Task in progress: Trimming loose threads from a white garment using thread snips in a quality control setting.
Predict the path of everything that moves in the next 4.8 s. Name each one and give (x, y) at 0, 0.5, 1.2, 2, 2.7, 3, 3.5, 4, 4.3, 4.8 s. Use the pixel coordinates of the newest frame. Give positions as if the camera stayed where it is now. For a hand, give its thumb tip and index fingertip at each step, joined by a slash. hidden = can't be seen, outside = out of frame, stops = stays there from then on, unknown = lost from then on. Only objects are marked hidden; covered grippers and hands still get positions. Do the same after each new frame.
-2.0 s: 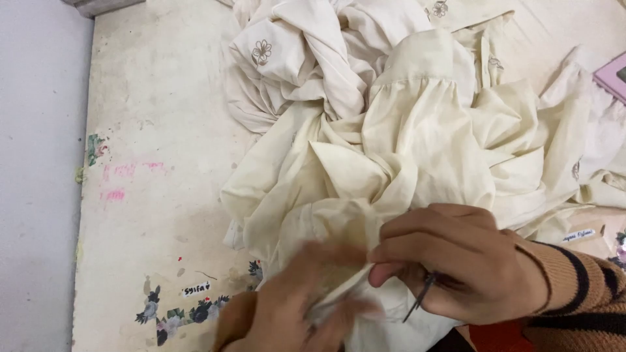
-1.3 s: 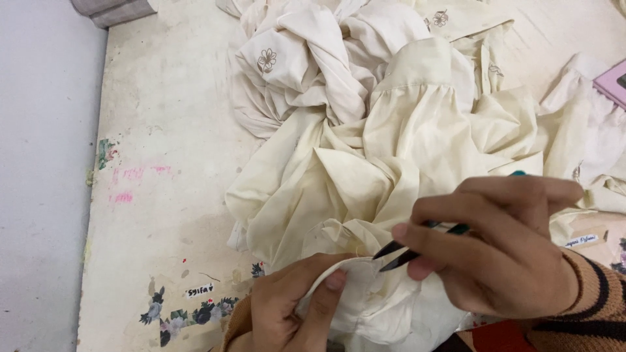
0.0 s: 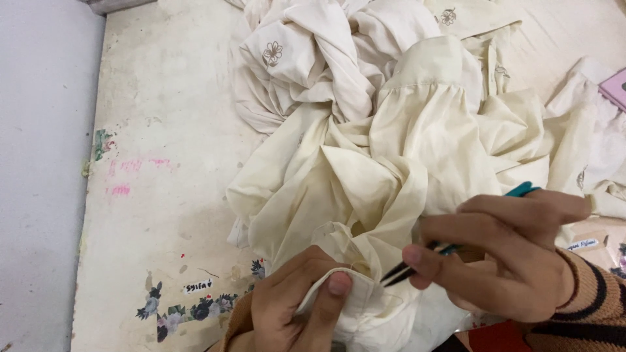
cream garment with cuffed sleeves: (383, 215) (384, 214) (379, 210) (370, 213) (369, 213) (363, 214) (368, 212) (359, 212) stops
black and teal thread snips: (445, 246) (473, 324) (491, 309) (437, 269) (427, 297) (423, 306) (391, 295) (427, 308) (487, 253) (460, 257)
left hand: (344, 275)/(352, 286) (354, 277)/(362, 284) (325, 249)/(339, 264) (350, 269)/(345, 263) (336, 249)/(314, 291) (333, 246)/(319, 282) (326, 241)/(322, 284) (337, 248)/(337, 241) (300, 254)/(289, 284) (339, 257)/(326, 275)
right hand: (432, 253)/(409, 246) (416, 319)/(414, 281) (432, 193)/(423, 203) (399, 277)/(392, 251) (407, 338)/(383, 316) (425, 263)/(408, 275) (340, 304)/(345, 288) (395, 278)/(396, 266) (442, 239)/(442, 240) (398, 336)/(385, 330)

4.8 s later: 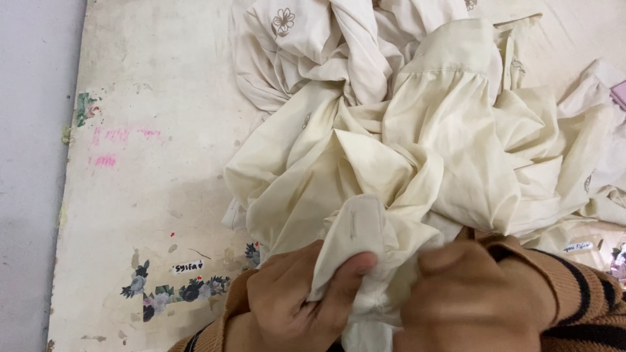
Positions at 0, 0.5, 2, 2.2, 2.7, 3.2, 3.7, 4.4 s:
cream garment with cuffed sleeves: (389, 207) (386, 209) (390, 207) (390, 208) (386, 206) (371, 206) (367, 207) (380, 208)
black and teal thread snips: (495, 264) (466, 267) (446, 341) (423, 336) (451, 332) (426, 309) (452, 232) (482, 295)
left hand: (363, 257)/(345, 274) (351, 255)/(318, 294) (366, 256)/(332, 291) (364, 257)/(337, 288) (347, 242)/(330, 265) (355, 241)/(333, 256) (330, 231)/(316, 250) (330, 240)/(313, 267)
right hand: (429, 348)/(407, 337) (414, 285)/(405, 284) (387, 291)/(391, 274) (381, 307)/(392, 281) (388, 299)/(387, 285) (379, 319)/(367, 299) (434, 211)/(435, 219) (424, 264)/(402, 247)

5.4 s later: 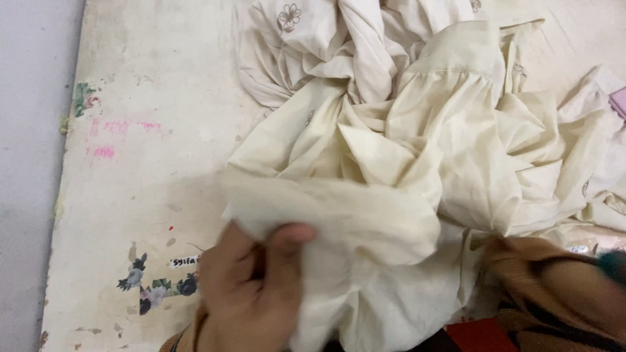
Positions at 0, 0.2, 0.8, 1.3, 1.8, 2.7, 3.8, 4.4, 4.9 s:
cream garment with cuffed sleeves: (389, 205) (397, 206) (411, 217) (403, 208) (398, 210) (409, 213) (408, 210) (410, 217) (410, 216)
black and teal thread snips: (611, 266) (453, 257) (548, 328) (500, 280) outside (600, 344) outside (507, 221) (600, 293)
left hand: (304, 242)/(320, 236) (344, 245)/(338, 229) (366, 261)/(341, 298) (373, 259)/(359, 269) (330, 271)/(349, 277) (350, 274)/(367, 270) (314, 274)/(331, 257) (354, 286)/(360, 223) (358, 254)/(365, 242)
right hand: (560, 250)/(571, 300) (515, 312)/(487, 318) (468, 289)/(454, 257) (442, 299)/(415, 289) (614, 220)/(560, 237) (527, 283)/(525, 282) outside/(618, 169) (431, 238)/(415, 209) (548, 239)/(529, 229)

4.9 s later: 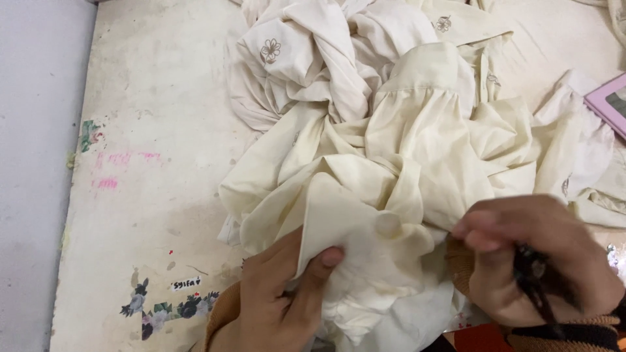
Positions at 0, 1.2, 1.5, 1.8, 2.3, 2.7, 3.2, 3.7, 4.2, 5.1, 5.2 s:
cream garment with cuffed sleeves: (375, 219) (360, 216) (361, 214) (364, 214) (364, 213) (361, 210) (364, 212) stops
black and teal thread snips: (530, 274) (434, 282) (437, 312) (438, 283) (438, 331) (487, 204) (447, 255) (439, 253) (463, 213) (413, 259) (412, 257)
left hand: (329, 255)/(338, 245) (331, 252)/(309, 272) (328, 249)/(301, 273) (336, 253)/(308, 279) (345, 252)/(312, 282) (327, 254)/(293, 274) (348, 248)/(317, 274) (329, 252)/(299, 274) (314, 248)/(282, 283) (326, 256)/(291, 271) (322, 257)/(293, 270)
right hand: (485, 230)/(473, 222) (365, 283)/(362, 272) (383, 301)/(378, 282) (368, 287)/(371, 277) (388, 325)/(384, 311) (423, 202)/(440, 212) (367, 288)/(364, 274) (386, 295)/(391, 266) (428, 267)/(456, 190) (378, 288)/(381, 253) (384, 293)/(381, 250)

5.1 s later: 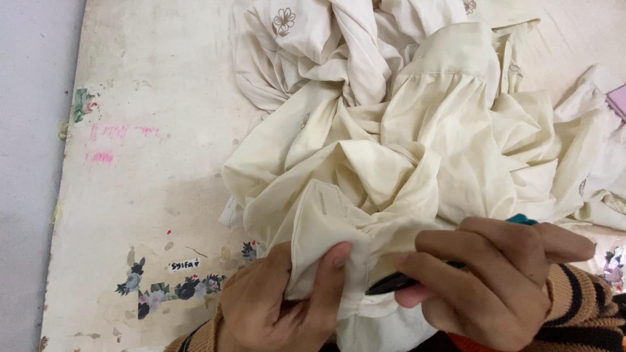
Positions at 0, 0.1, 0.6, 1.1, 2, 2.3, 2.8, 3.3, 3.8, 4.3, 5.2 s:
cream garment with cuffed sleeves: (387, 210) (387, 210) (398, 210) (398, 212) (393, 211) (413, 207) (414, 210) (412, 211) stops
black and teal thread snips: (445, 262) (442, 260) (452, 336) (473, 290) (489, 274) (520, 247) (578, 272) (568, 313) (525, 244) (450, 230) (465, 238)
left hand: (346, 253)/(306, 265) (342, 253)/(308, 265) (368, 261)/(324, 277) (349, 256)/(321, 270) (359, 273)/(358, 278) (359, 266)/(399, 241) (379, 252)/(384, 264) (399, 270)/(395, 268) (379, 234)/(376, 232) (388, 258)/(382, 253) (390, 268)/(383, 273)
right hand: (406, 292)/(406, 252) (410, 297)/(405, 248) (398, 297)/(400, 282) (475, 344)/(427, 267) (445, 298)/(440, 244) (435, 269)/(429, 246) (482, 259)/(482, 249) (501, 301)/(476, 319) (501, 226)/(468, 238) (468, 221)/(423, 228) (459, 264)/(430, 232)

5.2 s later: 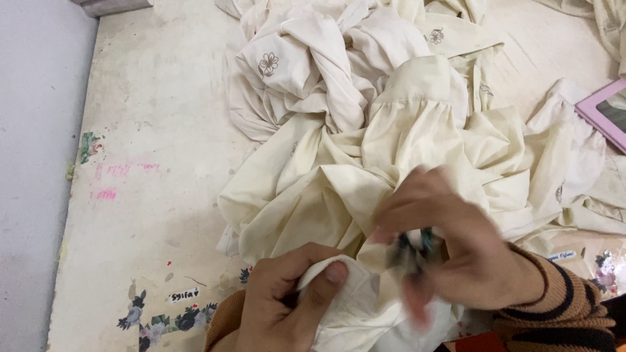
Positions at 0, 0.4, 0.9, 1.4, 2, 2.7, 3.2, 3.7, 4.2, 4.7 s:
cream garment with cuffed sleeves: (372, 228) (370, 223) (367, 226) (361, 226) (366, 225) (361, 228) (368, 225) (380, 224) (383, 229) (402, 237)
black and teal thread snips: (413, 249) (446, 299) (436, 300) (444, 297) (440, 297) (433, 307) (456, 307) (457, 246) (439, 249) (421, 251)
left hand: (356, 281)/(353, 286) (334, 306)/(341, 309) (345, 321)/(313, 336) (348, 311)/(369, 299) (355, 319)/(374, 292) (343, 311)/(362, 301) (319, 320)/(311, 308) outside/(359, 248) (295, 205)/(292, 237) (311, 247)/(327, 252)
right hand: (407, 272)/(387, 246) (409, 305)/(382, 278) (391, 282)/(372, 279) (405, 280)/(373, 266) (393, 280)/(383, 265) (399, 292)/(377, 266) (407, 320)/(363, 268) (408, 253)/(393, 253) (369, 339)/(336, 338) (375, 259)/(376, 219)

